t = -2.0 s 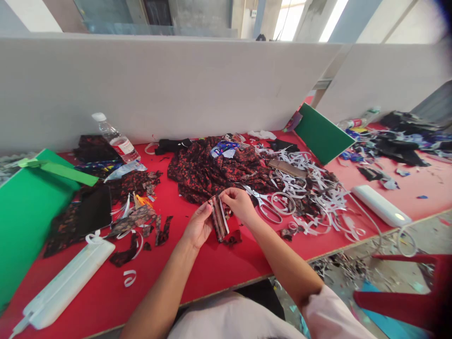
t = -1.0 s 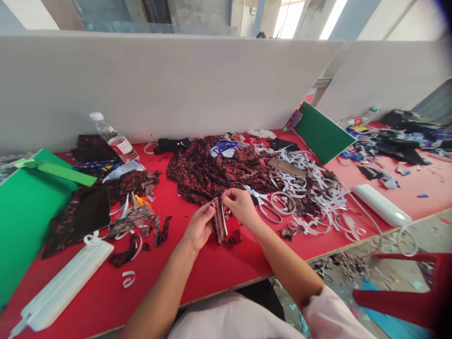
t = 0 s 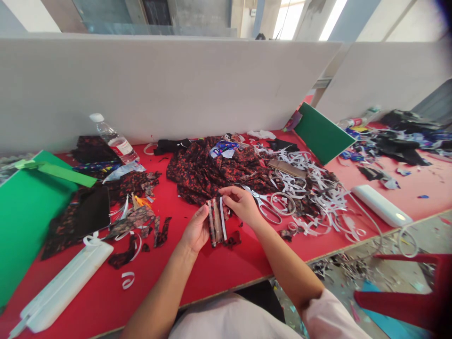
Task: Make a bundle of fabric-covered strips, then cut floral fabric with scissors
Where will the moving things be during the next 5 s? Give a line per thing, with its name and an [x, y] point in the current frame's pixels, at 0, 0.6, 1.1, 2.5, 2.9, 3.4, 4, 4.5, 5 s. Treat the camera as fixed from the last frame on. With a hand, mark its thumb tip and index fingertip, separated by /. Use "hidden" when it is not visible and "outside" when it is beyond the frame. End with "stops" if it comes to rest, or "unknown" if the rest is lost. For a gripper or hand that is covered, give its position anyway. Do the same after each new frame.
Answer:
floral fabric piece with taped strips: [216, 221] [211, 222] [207, 192] [217, 215] [219, 221] [220, 221] [219, 219] stops
white tape backing strip: [223, 218] [219, 224] [209, 197] [221, 225] [221, 226] [221, 226] [221, 225] stops
left hand: [209, 204]/[217, 202] [207, 202]/[218, 201] [205, 204]/[191, 186] [208, 210]/[207, 196] [214, 213]/[211, 197] [216, 217]/[211, 198] [216, 215]/[211, 197] [215, 213]/[210, 196] [214, 211]/[210, 195]
right hand: [223, 198]/[220, 195] [224, 196]/[226, 201] [227, 195]/[228, 198] [214, 209]/[209, 209] [216, 209]/[217, 212] [217, 209]/[217, 212] [217, 207]/[216, 212] [216, 206]/[216, 212] [219, 210]/[216, 211]

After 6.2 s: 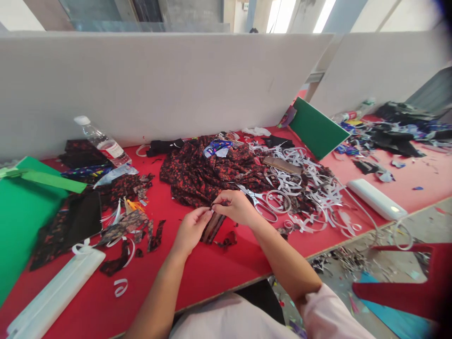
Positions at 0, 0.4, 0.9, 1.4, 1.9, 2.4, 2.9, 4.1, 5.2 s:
white tape backing strip: hidden [209, 209] [210, 210] [210, 211] [207, 234] stops
left hand: [211, 212]/[215, 212] [208, 211]/[211, 214] [208, 213]/[212, 210] [209, 213]/[210, 217] [209, 212]/[207, 217] [205, 208]/[204, 205] [206, 211]/[200, 213] [205, 216]/[199, 220] [204, 217]/[198, 222]
right hand: [215, 207]/[213, 209] [214, 205]/[207, 207] [213, 208]/[213, 211] [214, 205]/[211, 211] [212, 208]/[209, 210] [213, 206]/[212, 203] [211, 207]/[212, 206] [211, 212]/[214, 217] [212, 215]/[216, 224]

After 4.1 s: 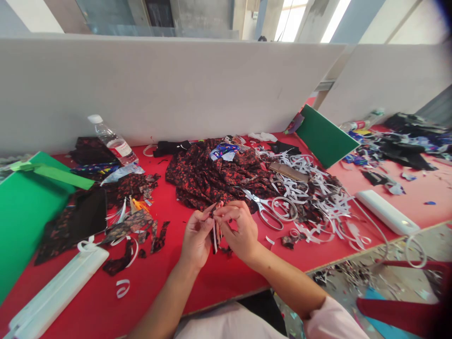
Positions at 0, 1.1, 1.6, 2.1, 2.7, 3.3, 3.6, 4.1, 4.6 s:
floral fabric piece with taped strips: [216, 232] [216, 234] [217, 236] [213, 245] [212, 207] [210, 219] [212, 227] [206, 231] [205, 232]
white tape backing strip: [215, 235] [215, 236] [216, 238] [208, 245] [210, 200] [217, 216] [220, 224] [214, 230] [212, 233]
left hand: [212, 220]/[206, 224] [212, 222]/[205, 226] [210, 220]/[205, 222] [214, 220]/[218, 219] [192, 207]/[192, 205] [206, 214]/[208, 211] [196, 208]/[203, 210] [202, 214]/[209, 210] [206, 217]/[212, 216]
right hand: [219, 217]/[223, 222] [219, 219]/[224, 229] [217, 220]/[223, 230] [216, 216]/[216, 216] [233, 190]/[234, 200] [209, 214]/[205, 211] [214, 209]/[213, 210] [218, 209]/[219, 210] [225, 212]/[220, 216]

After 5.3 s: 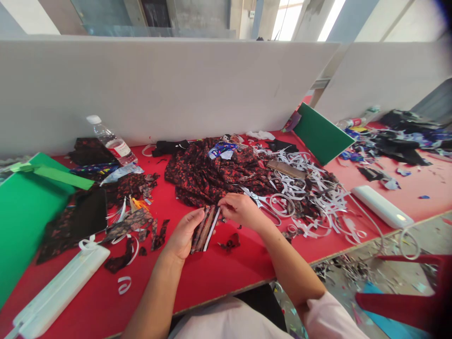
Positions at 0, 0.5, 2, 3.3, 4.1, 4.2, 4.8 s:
floral fabric piece with taped strips: [206, 229] [205, 228] [208, 223] [213, 213] [183, 209] [179, 207] [204, 215]
white tape backing strip: [212, 230] [212, 228] [208, 229] hidden [196, 209] [208, 220] hidden
left hand: [206, 212]/[212, 211] [206, 212]/[212, 210] [210, 216]/[214, 206] [216, 219]/[218, 204] [166, 202]/[176, 189] [160, 201]/[170, 188] [190, 204]/[202, 198]
right hand: [224, 207]/[219, 211] [224, 205]/[219, 207] [221, 206]/[221, 208] [222, 204]/[222, 207] [218, 222]/[218, 226] [227, 231]/[228, 235] [307, 263]/[304, 262]

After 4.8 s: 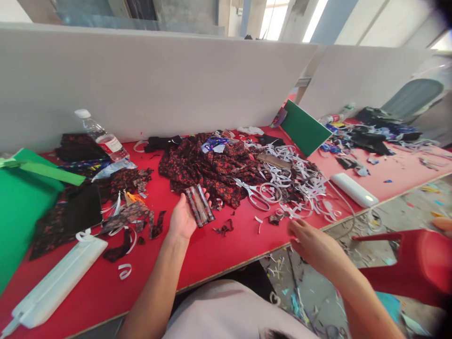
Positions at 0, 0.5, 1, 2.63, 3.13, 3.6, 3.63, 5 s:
floral fabric piece with taped strips: [199, 205] [201, 206] [201, 221] [202, 224] [202, 224] [202, 224] [202, 224] [200, 218]
left hand: [185, 193]/[197, 187] [183, 195]/[197, 191] [164, 201]/[165, 192] [171, 205]/[167, 213] [177, 205]/[178, 209] stops
right hand: [291, 238]/[289, 237] [207, 226]/[215, 201] [204, 241]/[211, 218] [242, 149]/[240, 151] unknown

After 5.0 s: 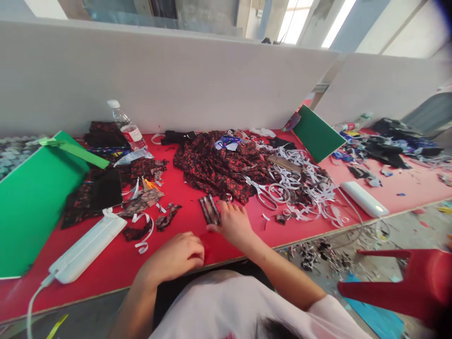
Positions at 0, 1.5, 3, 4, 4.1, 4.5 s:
floral fabric piece with taped strips: [210, 210] [201, 212] [207, 217] [208, 217] [208, 216] [202, 200]
right hand: [213, 223]/[222, 206] [221, 219]/[221, 220] [224, 223]/[219, 219] [216, 225]/[218, 202] [213, 224]/[214, 200] [211, 215]/[218, 195]

